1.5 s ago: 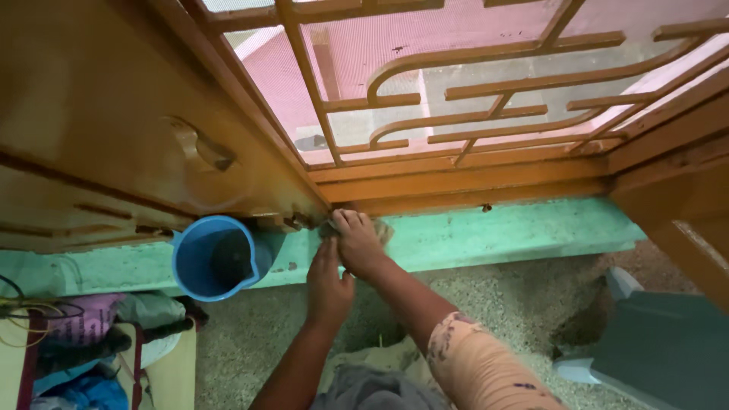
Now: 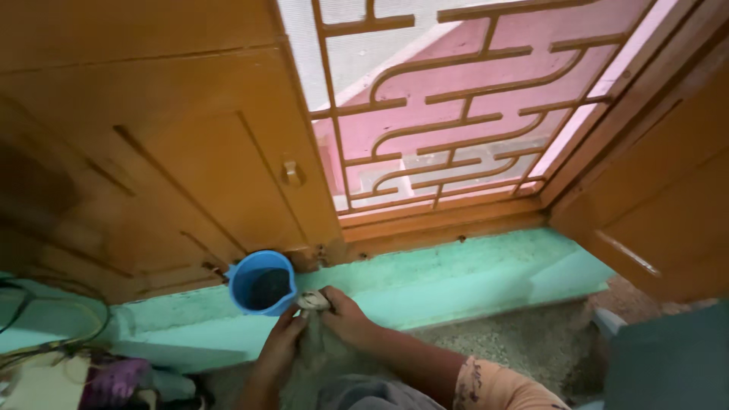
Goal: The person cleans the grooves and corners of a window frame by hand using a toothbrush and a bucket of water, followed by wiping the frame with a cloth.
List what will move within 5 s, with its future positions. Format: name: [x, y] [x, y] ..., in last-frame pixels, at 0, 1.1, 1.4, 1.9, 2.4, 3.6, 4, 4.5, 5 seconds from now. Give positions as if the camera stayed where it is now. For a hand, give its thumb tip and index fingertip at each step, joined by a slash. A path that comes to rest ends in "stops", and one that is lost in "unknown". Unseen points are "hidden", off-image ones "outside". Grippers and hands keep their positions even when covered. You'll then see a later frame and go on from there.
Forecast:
blue plastic mug: [263, 284] [290, 286] [362, 289] [423, 259] stops
beige cleaning cloth: [312, 310] [366, 301] [375, 273] [413, 265] hidden [416, 252] [418, 254] [420, 257] [418, 249]
left hand: [305, 316]/[304, 303] [305, 317]/[290, 307] [375, 324]/[365, 304] [422, 296]/[412, 280] [415, 291]/[404, 280] [405, 292]/[399, 266] [399, 295]/[400, 264] [423, 265]/[401, 239] [421, 242]/[412, 238]
right hand: [321, 312]/[314, 294] [369, 306]/[364, 278] [377, 297]/[382, 268] [418, 274]/[415, 267] [404, 277]/[402, 274] [425, 244]/[416, 239] [415, 286]/[411, 282] [431, 260]/[423, 250] [424, 259]/[420, 248]

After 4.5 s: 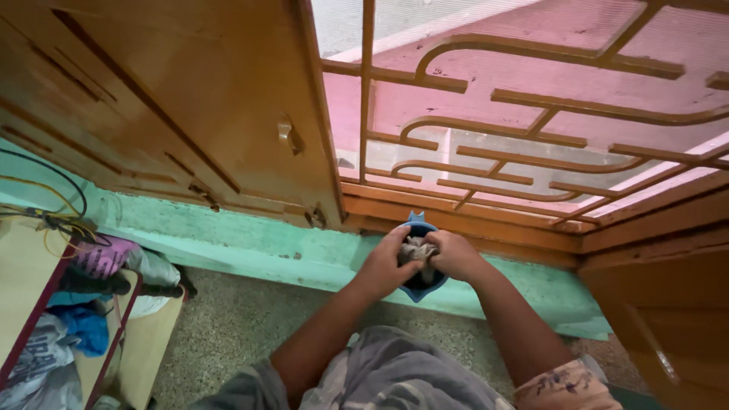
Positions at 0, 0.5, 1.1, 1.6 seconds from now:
beige cleaning cloth: [419, 254] [421, 246] [411, 243] [413, 241]
left hand: [419, 267]/[406, 228] [427, 242]/[419, 229] [416, 234]/[413, 241] [424, 233]/[415, 238]
right hand: [430, 261]/[425, 247] [423, 258]/[424, 244] [404, 263]/[417, 233] [407, 260]/[412, 246]

